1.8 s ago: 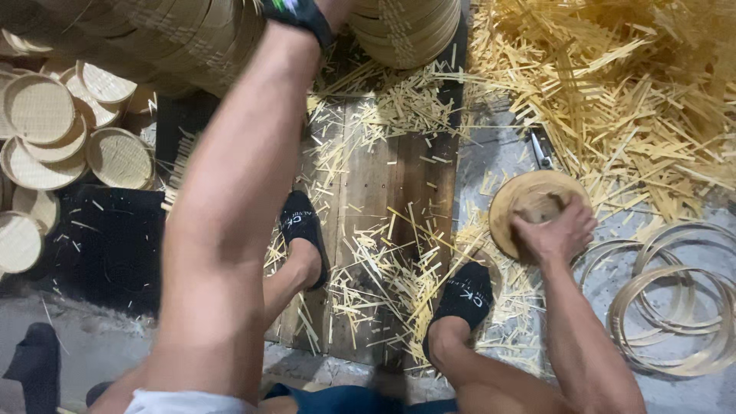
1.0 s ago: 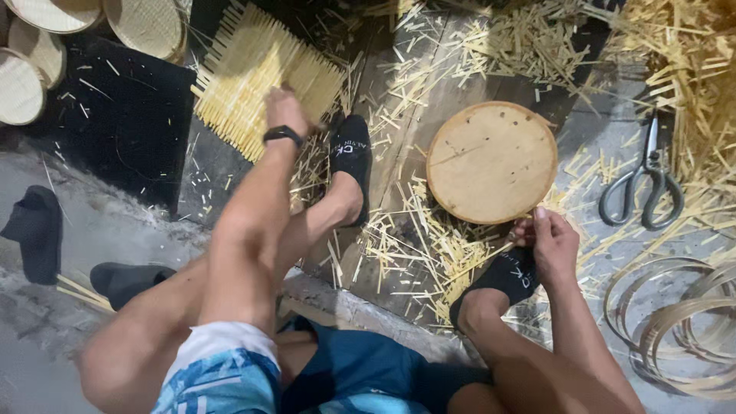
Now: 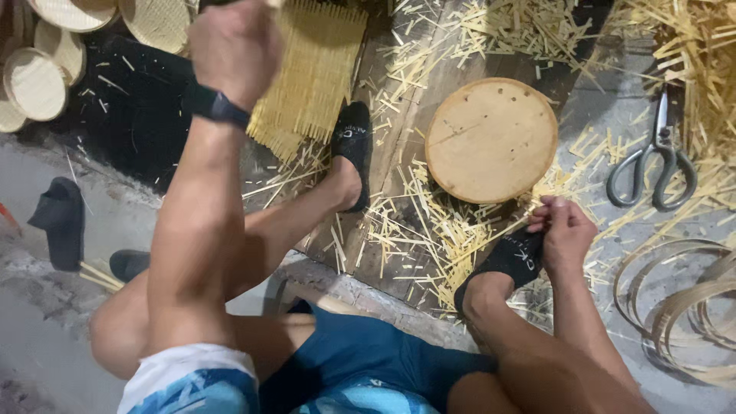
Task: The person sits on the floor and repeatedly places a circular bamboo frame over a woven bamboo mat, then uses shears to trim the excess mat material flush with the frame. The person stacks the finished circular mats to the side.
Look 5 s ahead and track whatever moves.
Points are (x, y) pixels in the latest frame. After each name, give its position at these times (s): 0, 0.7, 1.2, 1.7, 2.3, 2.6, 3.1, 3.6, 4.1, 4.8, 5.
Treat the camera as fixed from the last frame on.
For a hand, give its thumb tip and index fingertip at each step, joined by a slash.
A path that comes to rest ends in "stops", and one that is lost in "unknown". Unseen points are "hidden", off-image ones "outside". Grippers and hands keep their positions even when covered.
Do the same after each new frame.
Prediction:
woven bamboo mat: (271, 5) (491, 146) (462, 147) (501, 163) stops
bamboo ring frame: (704, 331) (704, 331) (704, 331) (725, 355) outside (631, 363) (543, 289) (534, 156) (516, 129) (490, 147) (491, 146)
left hand: (262, 25)/(274, 25) (429, 141)/(416, 126) (410, 152)/(395, 134) (512, 273)/(527, 246) outside outside/(735, 247) (525, 92)/(505, 168) (476, 52)/(472, 83) (447, 69)/(444, 86) (435, 120)/(429, 119) (435, 120)/(427, 118)
right hand: (557, 198)/(542, 200) (534, 182)/(548, 169) (571, 208)/(591, 202) (682, 325)/(691, 326) outside (693, 306)/(718, 293) (532, 190)/(573, 154) (704, 124)/(655, 159) (610, 148)/(614, 146) (558, 166)/(566, 159) (559, 164)/(569, 161)

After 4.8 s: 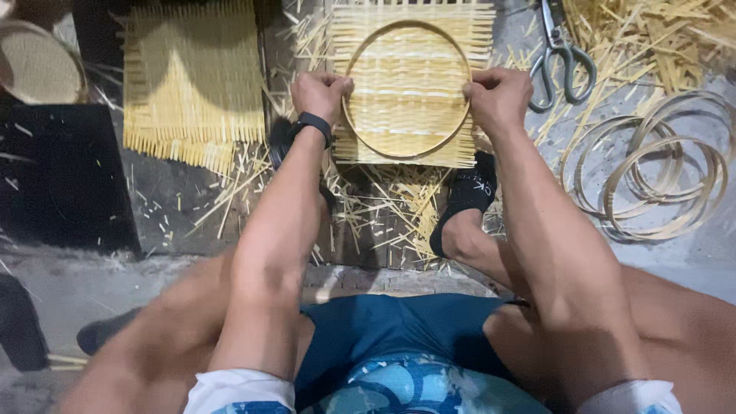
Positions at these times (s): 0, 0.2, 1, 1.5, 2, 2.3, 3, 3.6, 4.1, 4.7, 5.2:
round wooden mold with handle: hidden hidden hidden hidden hidden hidden hidden (435, 91) (402, 105) (413, 91) (419, 97)
woven bamboo mat: (409, 85) (409, 85) (409, 85) (416, 54) (409, 48) (409, 81) (409, 83) (440, 112) (408, 93) (416, 78) (424, 88)
bamboo ring frame: (407, 89) (406, 86) (405, 87) (396, 61) (389, 54) (400, 73) (406, 73) (446, 106) (412, 92) (416, 74) (423, 81)
large metal shears: (559, 55) (559, 55) (559, 55) (559, 55) (559, 55) (559, 55) (559, 55) (559, 55) (542, 81) (476, 133) (492, 107)
left hand: (348, 79)/(343, 80) (349, 80)/(341, 80) (352, 84)/(345, 82) (420, 6)/(422, 8) outside outside/(419, 11) (390, 6)/(382, 50) (404, 129)/(410, 110) (431, 119)/(359, 78) (428, 125)/(402, 49) (441, 128)/(406, 62)
right hand: (468, 84)/(473, 76) (470, 83)/(477, 77) (466, 86)/(475, 81) (381, 149)/(384, 100) (389, 131)/(387, 93) (442, 20)/(439, 22) (445, 23)/(448, 50) (597, 95)/(612, 91) (531, 114)/(543, 102) (468, 123)/(471, 148) (504, 128)/(524, 113)

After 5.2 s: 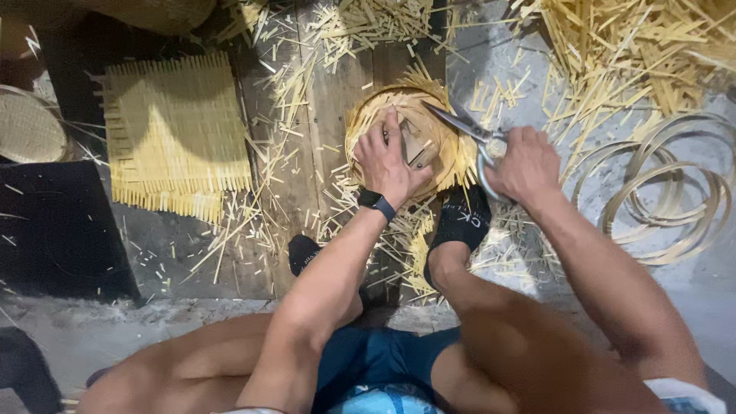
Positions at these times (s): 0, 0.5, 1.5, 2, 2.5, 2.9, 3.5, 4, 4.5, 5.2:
woven bamboo mat: (407, 136) (407, 144) (408, 144) (402, 147) (404, 142) (404, 145) (401, 138) (400, 142) (401, 145) (402, 150)
large metal shears: (481, 138) (484, 123) (472, 113) (474, 117) (476, 110) (482, 115) (475, 113) (458, 107) (469, 120) (460, 110)
left hand: (429, 165)/(388, 105) (415, 182)/(405, 108) (409, 175)/(398, 109) (401, 181)/(419, 115) (420, 175)/(383, 106) (402, 190)/(409, 110) (418, 171)/(397, 106) (409, 167)/(391, 104) (408, 169)/(399, 107) (394, 172)/(423, 121)
right hand: (494, 160)/(514, 143) (502, 132)/(516, 122) (489, 128)/(512, 110) (491, 123)/(507, 119) (492, 117)/(509, 105) (496, 132)/(518, 109) (486, 129)/(517, 115) (484, 122)/(503, 117) (476, 132)/(502, 125) (479, 122)/(506, 113)

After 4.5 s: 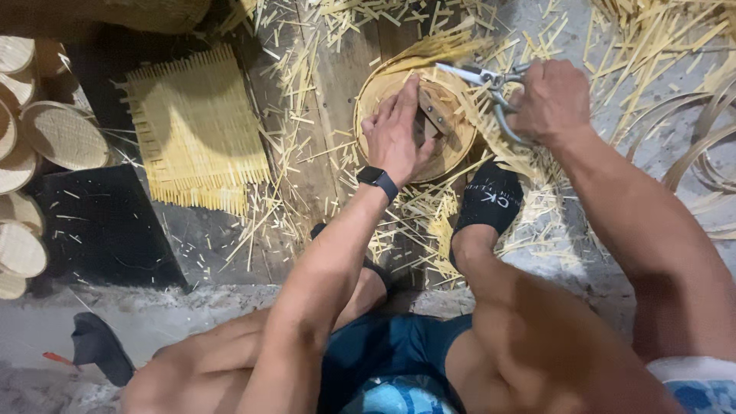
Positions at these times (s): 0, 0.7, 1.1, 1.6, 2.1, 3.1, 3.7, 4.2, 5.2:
round wooden mold with handle: (417, 122) (420, 125) (416, 129) (423, 117) (430, 125) (424, 120) (415, 96) (449, 111) (485, 103)
woven bamboo mat: (417, 120) (420, 125) (415, 130) (423, 117) (428, 129) (424, 120) (415, 93) (445, 99) (308, 81)
bamboo ring frame: (416, 122) (420, 125) (415, 130) (423, 117) (428, 129) (424, 120) (415, 93) (445, 99) (308, 81)
large metal shears: (495, 83) (482, 72) (479, 75) (601, 42) stops
left hand: (428, 145)/(411, 77) (413, 150)/(440, 90) (410, 158)/(450, 114) (418, 114)/(383, 81) (422, 59)/(411, 53) (372, 116)/(366, 112) (387, 149)/(386, 136) (430, 130)/(418, 89) (222, 67)/(253, 75)
right hand: (505, 96)/(537, 85) (508, 83)/(542, 70) (506, 87)/(536, 58) (576, 73)/(646, 35) (469, 99)/(473, 101) (480, 133)/(477, 136) (472, 123)/(505, 91) (449, 128)/(472, 93) (502, 138)/(500, 93)

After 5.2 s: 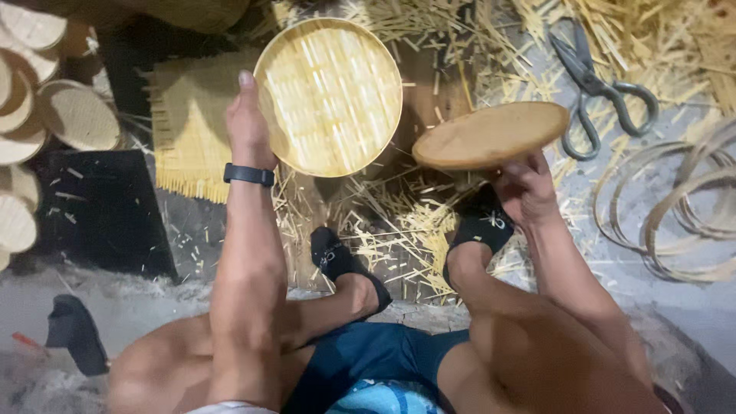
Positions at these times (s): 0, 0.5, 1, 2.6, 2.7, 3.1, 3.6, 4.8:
round wooden mold with handle: (491, 136) (460, 134) (422, 134) (422, 134) (422, 134) (422, 134) (422, 134) hidden
woven bamboo mat: (328, 97) (370, 77) (419, 111) hidden hidden hidden hidden hidden
bamboo ring frame: (328, 97) (370, 77) (419, 111) hidden hidden hidden hidden hidden
woven bamboo mat: (205, 121) (205, 121) (205, 121) (205, 121) (205, 121) (192, 114) (310, 84) (421, 123)
left hand: (251, 75)/(277, 85) (299, 112)/(315, 104) (382, 165)/(367, 152) unknown
right hand: (502, 169)/(503, 129) (502, 158)/(496, 142) (496, 164)/(484, 166) (483, 178)/(483, 178) (484, 176)/(484, 177) (486, 175)/(487, 177) (548, 125)/(512, 125) (479, 139)/(492, 129)

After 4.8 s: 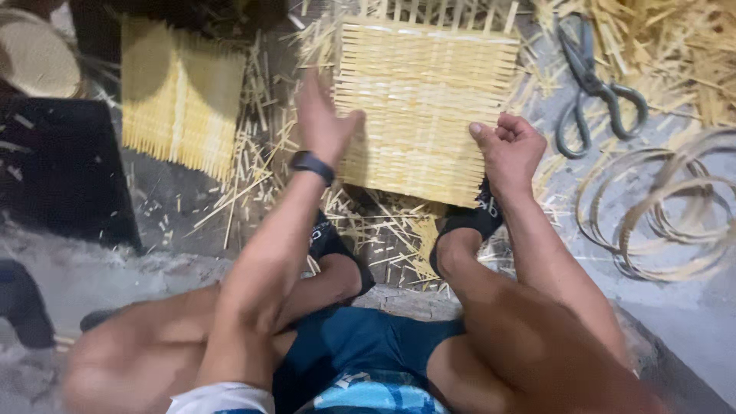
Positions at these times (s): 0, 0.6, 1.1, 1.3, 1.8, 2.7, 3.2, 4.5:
bamboo ring frame: (676, 228) (689, 225) (724, 210) outside outside (505, 314) (463, 189) (420, 110)
left hand: (358, 113)/(310, 67) (476, 225)/(512, 209) (444, 216)/(470, 205) (469, 224)/(487, 221) (546, 260)/(563, 240) (446, 101)/(483, 178) (371, 55)/(381, 85) (353, 87)/(352, 87)
right hand: (477, 129)/(490, 120) (617, 203)/(628, 210) (683, 231)/(687, 234) (728, 231)/(732, 235) outside (477, 179)/(471, 167) (628, 99)/(573, 110) (490, 104)/(499, 98)

